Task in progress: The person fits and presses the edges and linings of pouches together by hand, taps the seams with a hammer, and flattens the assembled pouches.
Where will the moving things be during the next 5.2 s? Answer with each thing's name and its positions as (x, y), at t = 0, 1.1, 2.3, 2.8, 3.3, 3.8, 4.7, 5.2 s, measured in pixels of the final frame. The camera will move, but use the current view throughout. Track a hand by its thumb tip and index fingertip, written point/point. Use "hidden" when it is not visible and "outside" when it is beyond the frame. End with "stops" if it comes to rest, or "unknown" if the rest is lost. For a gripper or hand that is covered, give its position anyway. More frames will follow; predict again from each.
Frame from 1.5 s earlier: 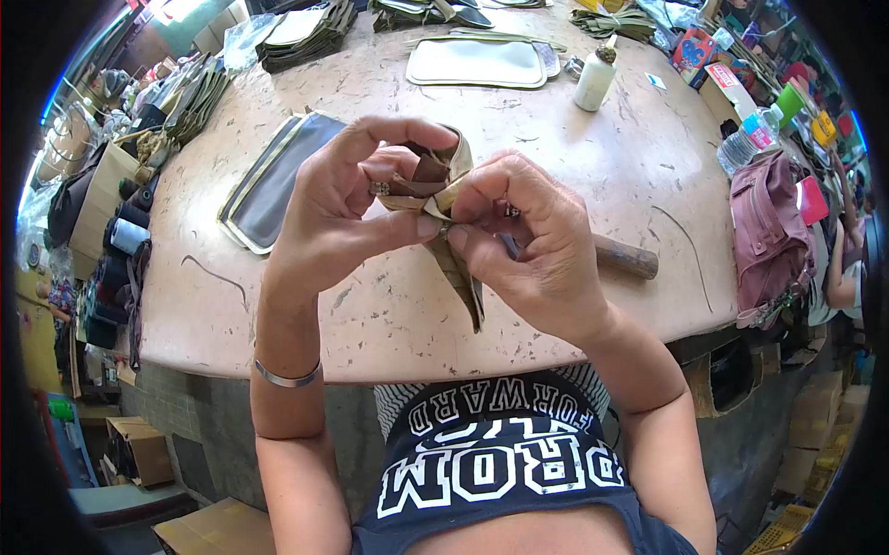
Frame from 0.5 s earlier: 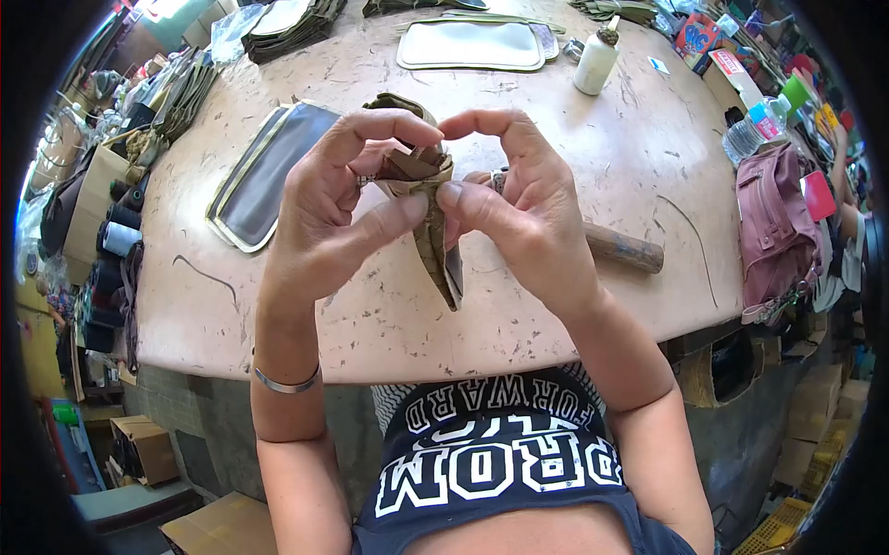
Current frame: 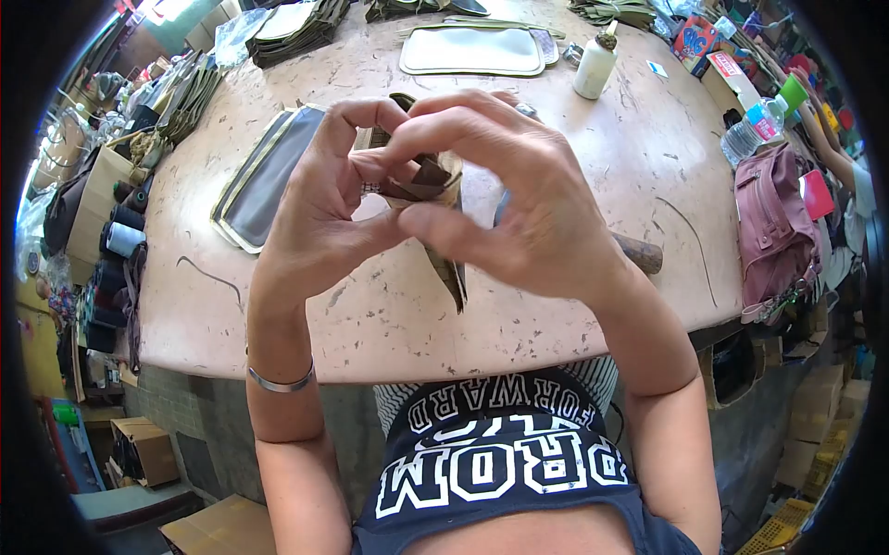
dark leather pouch with olive trim: (428, 191) (410, 216) (395, 217) (392, 224) (388, 223) (381, 222) (396, 197) (398, 192)
left hand: (436, 218)/(410, 126) (378, 234)/(377, 210) (391, 277)/(380, 252) (363, 273)/(360, 243) (371, 282)/(368, 279) (373, 290)/(368, 284) (382, 276)/(381, 266) (371, 271)/(381, 246)
right hand: (430, 197)/(415, 156) (416, 176)/(420, 170) (418, 245)/(419, 224) (424, 241)/(426, 223) (414, 259)/(416, 251) (406, 264)/(396, 259) (416, 276)/(401, 249) (426, 257)/(395, 233)

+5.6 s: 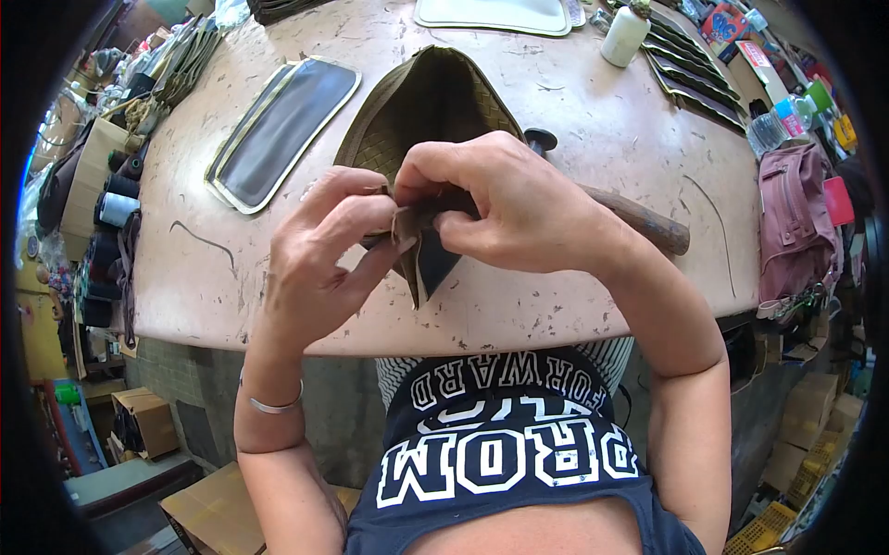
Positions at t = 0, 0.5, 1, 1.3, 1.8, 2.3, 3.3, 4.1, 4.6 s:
dark leather pouch with olive trim: (417, 136) (408, 154) (408, 166) (406, 174) (401, 174) (407, 180) (417, 180) (462, 311) (491, 335)
left hand: (384, 236)/(395, 209) (395, 262)/(403, 253) (396, 243)/(387, 207) (373, 233)/(375, 220) (394, 234)/(395, 218) (386, 251)/(384, 235) (409, 241)/(406, 210) (468, 296)/(483, 286) (453, 324)/(474, 296)
right hand: (446, 215)/(409, 192) (418, 236)/(423, 217) (428, 227)/(438, 220) (451, 219)/(452, 208) (458, 233)/(451, 223) (465, 218)/(454, 209) (484, 236)/(469, 206) (518, 285)/(512, 272) (557, 298)/(553, 284)

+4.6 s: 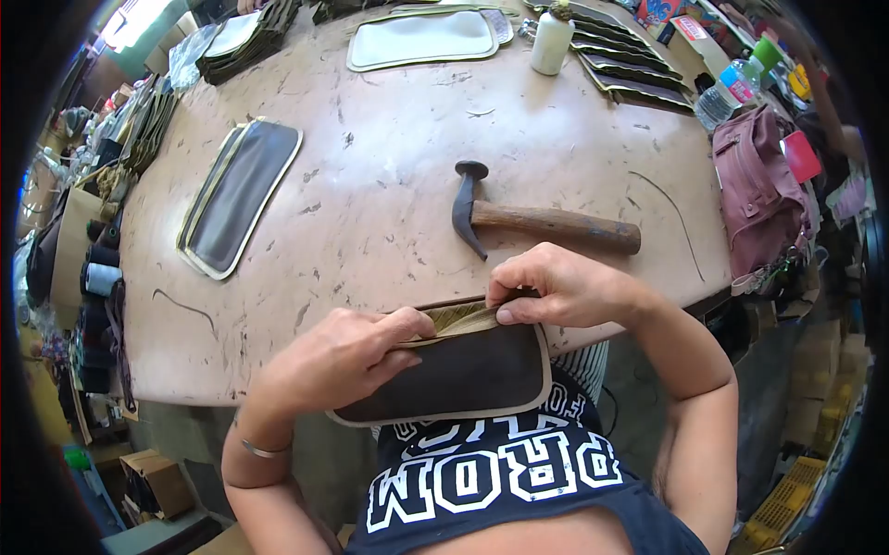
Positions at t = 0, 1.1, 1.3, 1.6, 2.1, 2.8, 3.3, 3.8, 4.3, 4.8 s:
dark leather pouch with olive trim: (442, 368) (444, 362) (448, 360) (450, 358) (452, 360) (462, 364) (467, 365) (459, 371) (459, 376) (432, 378)
left hand: (405, 362)/(419, 335) (411, 324)/(428, 313) (410, 321)/(428, 311) (393, 325)/(410, 313) (394, 328)/(407, 321) (390, 336)/(399, 325) (380, 337)/(381, 329) (371, 336)/(365, 316) (390, 336)/(383, 329) (350, 379)/(338, 375)
right hand: (500, 324)/(498, 310) (466, 306)/(472, 305) (456, 303)/(463, 304) (453, 305)/(458, 301) (442, 313)/(447, 308) (422, 318)/(426, 313) (412, 320)/(419, 314) (405, 329)/(410, 323) (407, 332)/(411, 325) (515, 327)/(513, 316)

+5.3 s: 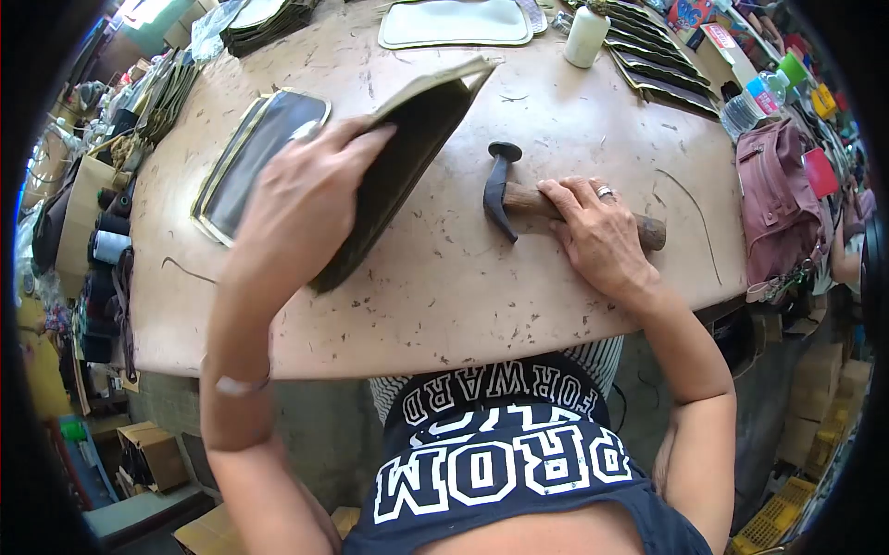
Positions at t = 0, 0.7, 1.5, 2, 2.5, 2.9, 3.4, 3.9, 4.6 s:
dark leather pouch with olive trim: (396, 169) (396, 169) (392, 174) (400, 173) (391, 92) (337, 149) (337, 212) (382, 187) (383, 173)
wooden-handled hammer: (567, 208) (520, 144) (498, 218) (527, 167) (523, 179) (503, 196) (485, 216) (514, 140) (519, 146)
left hand: (335, 178)/(385, 135) (396, 180)/(422, 132) (393, 182)/(422, 136) (407, 160)/(432, 135) (369, 165)/(366, 113) (344, 238)/(332, 188) (345, 255)/(370, 214) (367, 203)/(409, 147) (401, 178)/(424, 119)
right hand: (559, 219)/(547, 181) (511, 144)/(483, 107) (492, 225)/(447, 188) (518, 167)/(489, 125) (511, 185)/(470, 138) (489, 198)/(441, 164) (479, 212)/(423, 186) (504, 147)/(475, 114) (510, 150)/(481, 119)

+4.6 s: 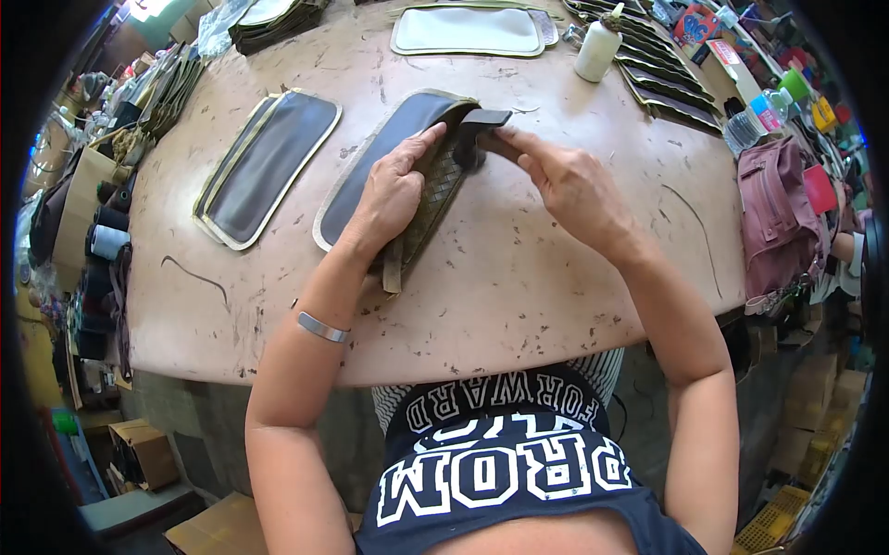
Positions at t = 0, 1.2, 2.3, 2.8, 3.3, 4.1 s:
dark leather pouch with olive trim: (396, 180) (400, 185) (449, 191) (468, 188) (465, 188) (472, 214)
wooden-handled hammer: (535, 160) (529, 187) hidden (596, 175) stops
left hand: (414, 186)/(438, 128) (419, 188)/(442, 128) (325, 150)/(377, 148) (368, 195)/(369, 169) (365, 177)/(375, 168) (372, 186)/(365, 188)
right hand: (526, 164)/(499, 131) (522, 189)/(488, 163) (528, 120)/(504, 98) (552, 137)/(538, 108) (556, 122)/(545, 124) (539, 141)/(523, 134)

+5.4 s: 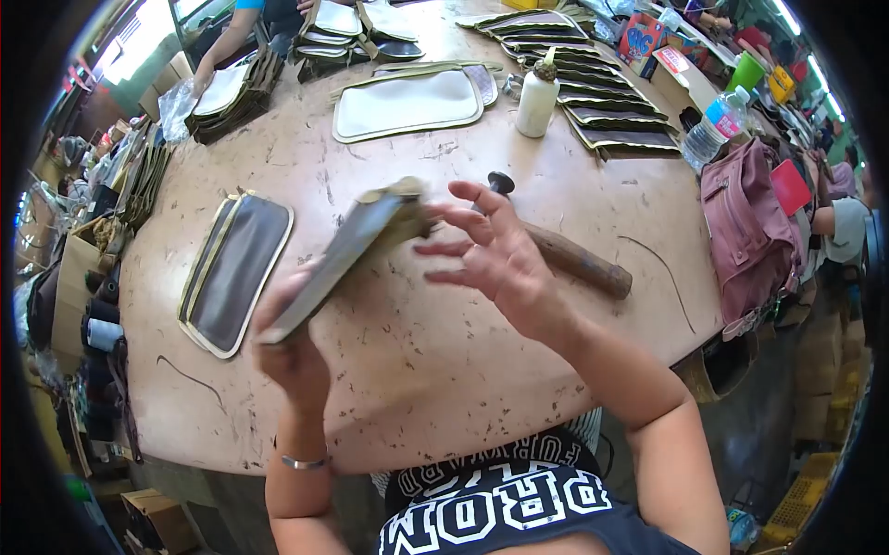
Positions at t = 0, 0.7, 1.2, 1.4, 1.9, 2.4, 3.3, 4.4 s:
dark leather pouch with olive trim: (347, 257) (402, 280) (405, 278) (411, 277) (406, 295) (423, 343) (428, 327) (390, 163)
left hand: (306, 308)/(303, 284) (319, 274)/(318, 253) (333, 276)/(329, 253) (363, 302)/(342, 254) (281, 265)/(316, 257) (347, 307)/(342, 271) (325, 304)/(328, 302) (255, 260)/(259, 262)
right hand: (462, 255)/(453, 193) (458, 274)/(440, 246) (459, 271)/(442, 246) (459, 269)/(442, 244) (463, 281)/(438, 256) (475, 323)/(443, 286) (489, 262)/(483, 267) (493, 150)/(479, 127)

